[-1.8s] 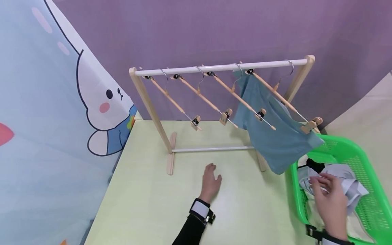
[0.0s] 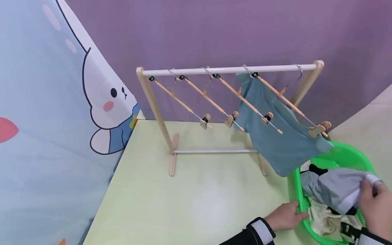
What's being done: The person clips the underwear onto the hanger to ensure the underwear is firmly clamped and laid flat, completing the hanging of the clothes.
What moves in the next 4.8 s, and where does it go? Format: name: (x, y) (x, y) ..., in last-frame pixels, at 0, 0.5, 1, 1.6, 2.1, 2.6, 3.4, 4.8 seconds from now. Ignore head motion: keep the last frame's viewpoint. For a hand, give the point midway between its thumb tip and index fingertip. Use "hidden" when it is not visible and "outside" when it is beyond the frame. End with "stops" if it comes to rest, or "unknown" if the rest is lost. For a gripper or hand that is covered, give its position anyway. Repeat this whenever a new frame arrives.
gray boxer briefs: (338, 188) (349, 183) (300, 196) (284, 187) (265, 184) (258, 189) (227, 196) (216, 202)
left hand: (303, 210) (305, 216) (293, 213) (260, 190) (239, 182) (228, 190) (179, 182) (191, 173)
right hand: (370, 184) outside (314, 188) (275, 181) (279, 177) (286, 177) (274, 183) (241, 183)

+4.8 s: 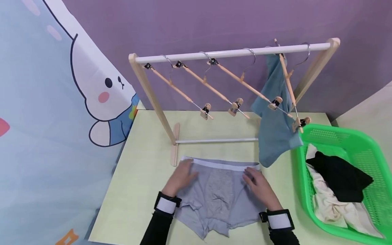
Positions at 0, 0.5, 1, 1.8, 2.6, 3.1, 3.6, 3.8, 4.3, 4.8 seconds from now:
wooden clip hanger: (248, 86) (248, 86) (248, 86) (248, 86) (248, 86) (247, 86) (244, 90) (253, 87) (254, 115) (238, 135)
left hand: (193, 165) (195, 170) (171, 136) (167, 115) stops
right hand: (244, 173) (241, 171) (241, 170) (241, 168) (263, 119) (275, 107) (273, 103) (278, 106) (277, 134) (261, 149)

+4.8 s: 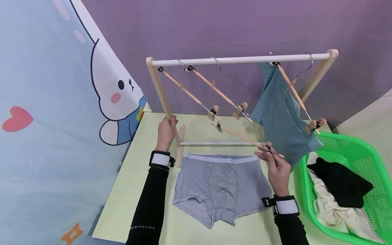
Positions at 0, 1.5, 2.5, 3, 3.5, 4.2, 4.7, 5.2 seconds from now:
wooden clip hanger: (242, 137) (218, 154) (213, 154) (212, 152) (212, 152) stops
left hand: (174, 117) (174, 118) (238, 153) (242, 147) (242, 144) stops
right hand: (264, 151) (238, 157) (238, 159) (254, 159) unknown

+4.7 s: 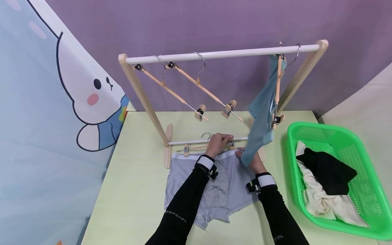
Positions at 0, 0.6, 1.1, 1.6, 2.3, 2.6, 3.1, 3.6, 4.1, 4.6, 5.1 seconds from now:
wooden clip hanger: (203, 148) (204, 149) (212, 149) (212, 149) (214, 150) (214, 150) (217, 150) (218, 153) (208, 154) (213, 155) (213, 155)
left hand: (232, 137) (233, 139) (215, 138) (184, 147) (185, 154) (184, 154) (186, 156) (185, 154) (184, 154) (182, 154) (156, 132)
right hand: (236, 149) (245, 135) (246, 149) unknown

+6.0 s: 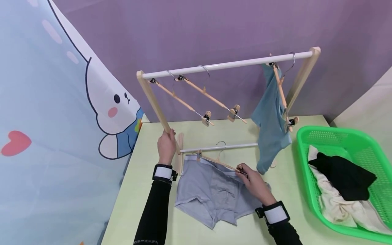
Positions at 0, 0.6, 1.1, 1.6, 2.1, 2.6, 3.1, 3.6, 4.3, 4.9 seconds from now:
gray boxer briefs: (219, 190) (226, 171) (257, 143) (255, 129) (245, 119) (250, 121) (256, 119) (254, 116) stops
wooden clip hanger: (218, 162) (230, 147) (262, 120) (261, 109) (250, 95) (253, 95) (255, 92) stops
black underwear: (344, 176) (344, 176) (344, 176) (344, 176) (344, 176) (344, 176) (344, 176) (344, 176) (344, 176) (336, 172)
left hand: (171, 130) (171, 130) (171, 130) (171, 130) (171, 131) (173, 138) (186, 160) (241, 179) (293, 194) (313, 197)
right hand: (237, 173) (253, 165) (283, 147) (280, 139) (268, 116) (273, 125) (282, 150) (326, 159) (351, 153) unknown

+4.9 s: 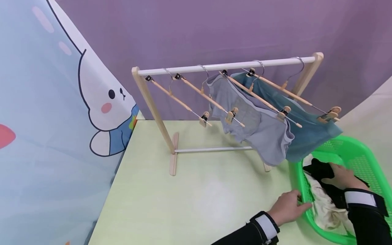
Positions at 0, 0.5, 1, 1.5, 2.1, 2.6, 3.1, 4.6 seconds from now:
black underwear: (335, 183) (328, 178) (334, 177) (348, 173) (284, 184) (260, 188) (257, 186) (212, 194)
left hand: (307, 203) (307, 204) (308, 205) (308, 204) (307, 199) (288, 210) (251, 186) (173, 171)

